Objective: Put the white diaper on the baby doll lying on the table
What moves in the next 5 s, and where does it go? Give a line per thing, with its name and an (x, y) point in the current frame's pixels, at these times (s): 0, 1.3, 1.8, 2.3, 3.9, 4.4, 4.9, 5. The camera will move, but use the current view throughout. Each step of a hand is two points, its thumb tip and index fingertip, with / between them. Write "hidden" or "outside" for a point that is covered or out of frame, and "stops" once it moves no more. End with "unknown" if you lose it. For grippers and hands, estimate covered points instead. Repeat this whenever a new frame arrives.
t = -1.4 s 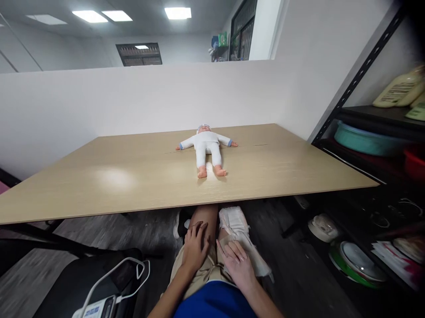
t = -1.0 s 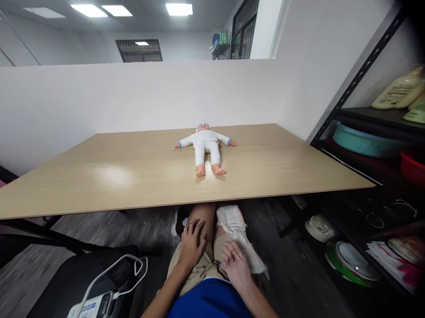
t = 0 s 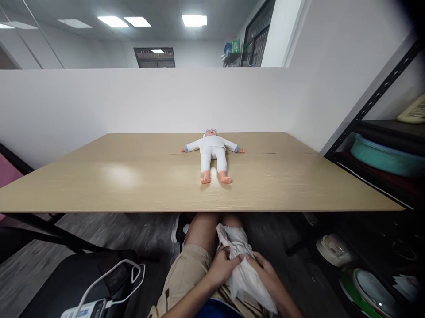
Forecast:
white diaper: (242, 263) (213, 207) (214, 209) (214, 207) hidden (213, 165) stops
baby doll in white outfit: (212, 148) (212, 148) (212, 148) (211, 148) (204, 138) (210, 143) stops
right hand: (248, 255)/(245, 258) (214, 206)/(210, 192) (210, 201)/(205, 186) (210, 201)/(205, 185) unknown

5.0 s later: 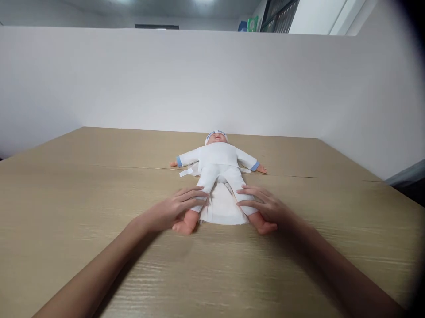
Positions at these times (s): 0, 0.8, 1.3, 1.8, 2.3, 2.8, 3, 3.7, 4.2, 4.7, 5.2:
white diaper: (221, 203) (220, 205) (218, 203) (214, 189) (216, 192) (217, 196) (217, 196) (216, 196) (212, 194) (211, 198) (214, 197)
baby doll in white outfit: (219, 166) (216, 182) stops
left hand: (187, 216)/(209, 205) (204, 215)/(210, 211) (200, 194)/(199, 202) (205, 167)/(205, 174) (197, 161)/(197, 164) (241, 189)/(236, 177) (240, 190)/(236, 177) (235, 192)/(233, 168) (187, 189)/(186, 182) (181, 181)/(170, 191) (202, 170)/(203, 173)
right hand: (252, 206)/(240, 206) (240, 220)/(228, 205) (239, 198)/(233, 202) (225, 164)/(222, 168) (252, 188)/(255, 189) (252, 195)/(259, 195) (251, 195)/(260, 200) (232, 179)/(229, 176) (226, 182)/(220, 173) (201, 178)/(211, 177) (206, 172)/(212, 179)

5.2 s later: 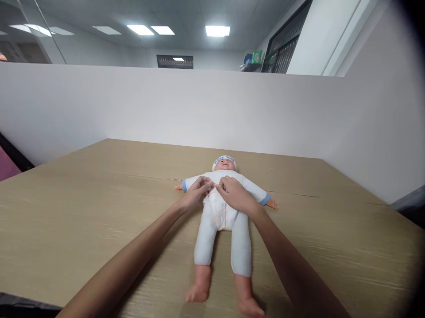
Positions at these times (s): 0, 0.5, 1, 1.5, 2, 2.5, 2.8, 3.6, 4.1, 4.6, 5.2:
left hand: (214, 182)/(213, 185) (218, 199)/(219, 195) (238, 199)/(236, 185) (242, 202)/(238, 185) (239, 200)/(237, 184) (241, 199)/(234, 180) (224, 231)/(221, 233) (221, 223)/(216, 223) (219, 222)/(213, 218) (220, 221)/(206, 208) (221, 220)/(217, 221)
right hand: (217, 184)/(222, 191) (244, 193)/(249, 193) (237, 188)/(244, 197) (249, 186)/(252, 195) (241, 196)/(238, 190) (240, 206)/(234, 187) (241, 241)/(232, 237) (227, 233)/(226, 226) (227, 230)/(227, 227) (230, 227)/(233, 225) (231, 224)/(232, 223)

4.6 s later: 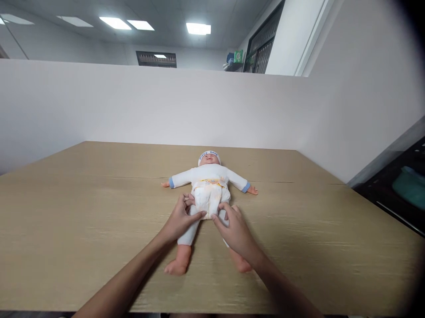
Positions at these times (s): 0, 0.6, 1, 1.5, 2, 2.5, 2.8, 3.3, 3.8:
left hand: (205, 211)/(193, 202) (206, 210)/(203, 212) (199, 205)/(202, 203) (201, 206)/(201, 206) (204, 207)/(202, 209) (200, 206)/(198, 207) (190, 194)/(189, 192) (224, 192)/(222, 180) (224, 195)/(221, 183)
right hand: (215, 216)/(217, 214) (216, 213)/(216, 213) (219, 207)/(220, 209) (217, 207)/(220, 212) (215, 207)/(221, 214) (224, 213)/(223, 209) (233, 202)/(234, 200) (223, 181)/(228, 190) (218, 181)/(223, 188)

